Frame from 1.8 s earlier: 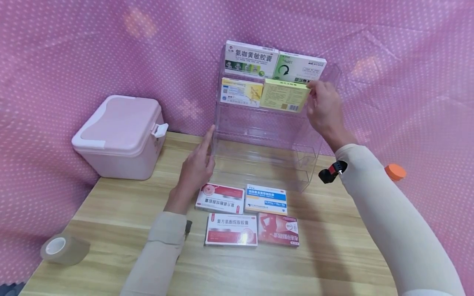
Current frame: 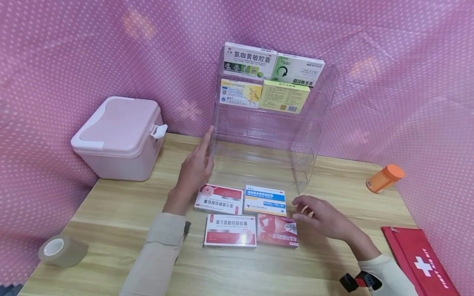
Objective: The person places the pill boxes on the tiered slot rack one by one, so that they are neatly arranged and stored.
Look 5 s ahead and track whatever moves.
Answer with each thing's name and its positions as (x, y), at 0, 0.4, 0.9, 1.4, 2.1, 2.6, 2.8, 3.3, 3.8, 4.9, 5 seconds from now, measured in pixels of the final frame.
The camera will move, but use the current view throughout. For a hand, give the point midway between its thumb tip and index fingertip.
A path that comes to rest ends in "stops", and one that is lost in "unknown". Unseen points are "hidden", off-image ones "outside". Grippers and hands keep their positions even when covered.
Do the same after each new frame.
red pill box: (278, 230) (278, 231) (278, 232) (279, 235) (285, 229) (288, 215) (289, 210) (289, 196) (291, 176) (289, 122) (289, 121)
right hand: (289, 211) (283, 222) (283, 231) (285, 230) (293, 223) (297, 210) (298, 205) (298, 193) (301, 174) (301, 122) (302, 121)

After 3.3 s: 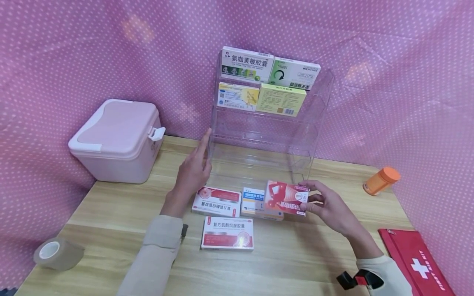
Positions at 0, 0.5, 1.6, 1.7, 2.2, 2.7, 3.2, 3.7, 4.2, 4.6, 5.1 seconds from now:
red pill box: (286, 198) (288, 178) (286, 124) (286, 124) (277, 124) (268, 127) (251, 124) (235, 123) stops
blue and white pill box: (257, 202) (257, 202) (257, 202) (257, 202) (257, 202) (257, 202) (257, 202) (257, 202) (257, 202) (259, 202) (270, 205)
right hand: (295, 195) (298, 176) (297, 125) (298, 123) (291, 122) (279, 125) (261, 123) (248, 125) (264, 142) (267, 197) (278, 204)

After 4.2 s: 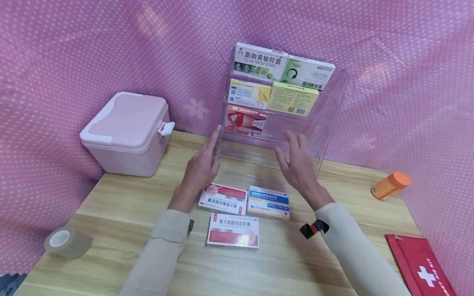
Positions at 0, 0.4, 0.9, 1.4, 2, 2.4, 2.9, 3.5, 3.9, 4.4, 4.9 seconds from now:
blue and white pill box: (269, 202) (268, 202) (278, 205) (281, 208) (282, 212) (283, 210) (283, 206) (286, 198) (291, 186) (303, 156) (308, 124)
right hand: (274, 142) (274, 196) (285, 204) (288, 206) (294, 206) (295, 204) (296, 200) (301, 193) (307, 181) (319, 155) (325, 123)

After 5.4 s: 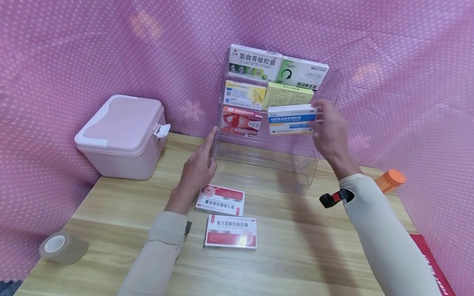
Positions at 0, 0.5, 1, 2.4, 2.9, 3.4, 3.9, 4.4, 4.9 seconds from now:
blue and white pill box: (292, 119) (286, 124) stops
white and red pill box: (231, 231) (231, 231) (231, 231) (232, 232) (233, 233) (236, 235) (241, 227) (247, 217) (253, 209)
right hand: (309, 115) (303, 120) (301, 123) (246, 225) (247, 230) (247, 226) (254, 217) (260, 209) (267, 203)

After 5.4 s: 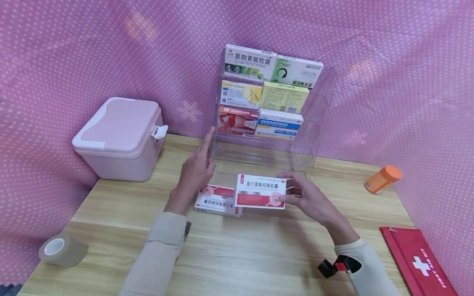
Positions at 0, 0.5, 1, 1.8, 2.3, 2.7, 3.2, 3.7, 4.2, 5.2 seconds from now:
white and red pill box: (261, 192) (268, 174) (273, 149) (265, 147) (245, 147) (237, 147) stops
white and red pill box: (218, 200) (218, 200) (218, 200) (218, 200) (218, 200) (218, 200) (218, 200) (220, 200) (234, 206) (244, 213)
right hand: (275, 188) (283, 173) (289, 149) (278, 143) (259, 146) (254, 148) (248, 169) (235, 195) (246, 200) (253, 202)

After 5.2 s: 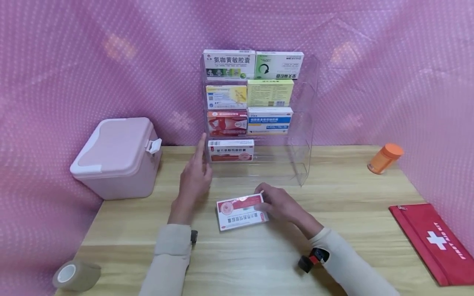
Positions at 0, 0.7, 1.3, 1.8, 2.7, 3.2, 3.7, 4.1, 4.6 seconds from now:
white and red pill box: (242, 212) (247, 202) (264, 178) (284, 150) (285, 140) (283, 140) (279, 142) (277, 144) (277, 146)
right hand: (253, 201) (258, 190) (278, 168) (299, 145) (300, 133) (298, 133) (294, 133) (292, 135) (291, 138)

